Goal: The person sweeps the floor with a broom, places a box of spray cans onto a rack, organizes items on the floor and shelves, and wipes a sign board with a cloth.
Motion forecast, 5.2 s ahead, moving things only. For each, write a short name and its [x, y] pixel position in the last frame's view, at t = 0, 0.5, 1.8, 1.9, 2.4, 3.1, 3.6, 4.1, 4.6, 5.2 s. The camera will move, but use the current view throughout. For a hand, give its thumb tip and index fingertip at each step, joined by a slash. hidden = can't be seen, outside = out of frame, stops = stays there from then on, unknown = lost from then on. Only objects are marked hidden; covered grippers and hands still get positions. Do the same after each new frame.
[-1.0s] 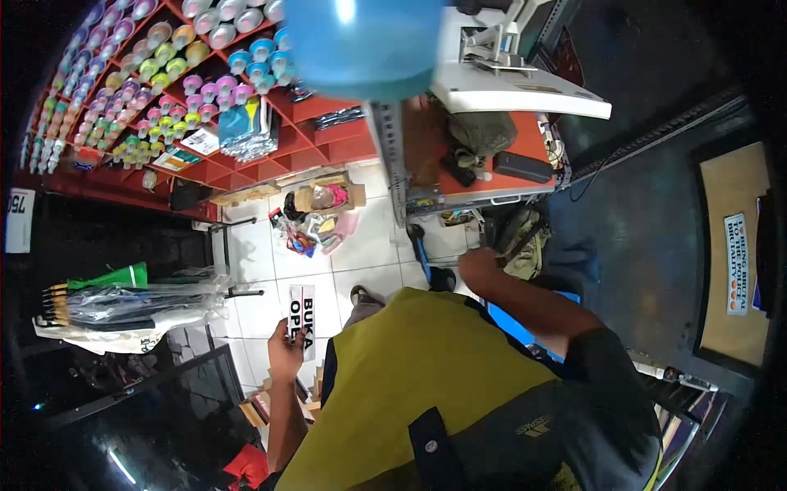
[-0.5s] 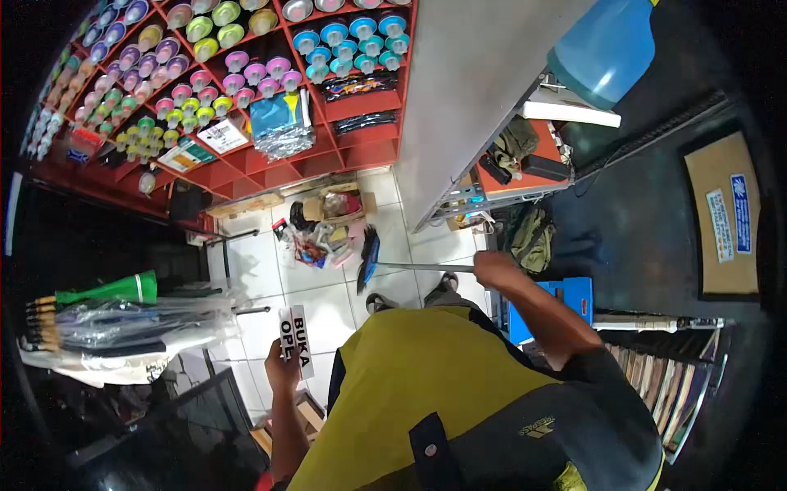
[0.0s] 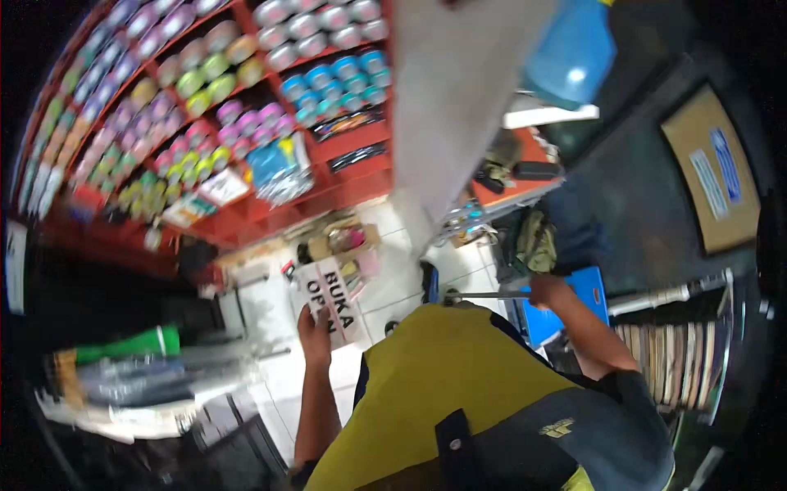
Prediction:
white BUKA OPEN / TUTUP CLOSED sign: [330, 302] [444, 243] [531, 195] [544, 203] [537, 209] [410, 262] [392, 285] [387, 251] [449, 242] [395, 214]
broom with blue head: [460, 295] [506, 272] [517, 234] [517, 234] hidden hidden hidden hidden hidden hidden
dark gray-brown cloth: hidden hidden outside outside outside outside outside hidden [398, 280] [423, 250]
left hand: [324, 309]/[324, 303] [423, 257]/[423, 242] [423, 258]/[419, 267] [401, 299]/[395, 303] [497, 204]/[497, 205] [361, 262]/[371, 247] [343, 271]/[351, 261] [334, 243]/[346, 229] [365, 218]/[397, 188] [318, 224]/[337, 196]
right hand: [531, 301]/[540, 297] [554, 279]/[562, 269] [554, 205]/[550, 205] [561, 221]/[560, 217] [555, 200]/[549, 199] outside outside unknown

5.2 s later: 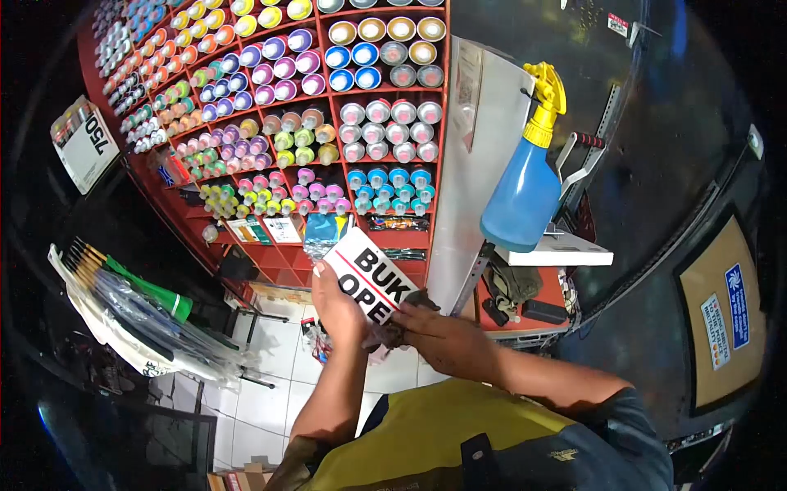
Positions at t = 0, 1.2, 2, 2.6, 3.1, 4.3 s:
white BUKA OPEN / TUTUP CLOSED sign: [371, 279] [374, 289] [390, 268] [386, 263] [392, 263] [389, 276]
dark gray-brown cloth: [397, 323] [421, 313] [382, 320] [401, 266] [387, 315] [403, 298]
left hand: [321, 260]/[343, 252] [342, 248]/[373, 241] [372, 222]/[413, 201] [374, 220]/[408, 192] [390, 218]/[423, 200] [383, 229]/[425, 207]
right hand: [422, 341]/[400, 327] [439, 305]/[430, 287] [403, 312]/[390, 293] [397, 247]/[392, 237] [409, 295]/[398, 281] [422, 253]/[409, 234]

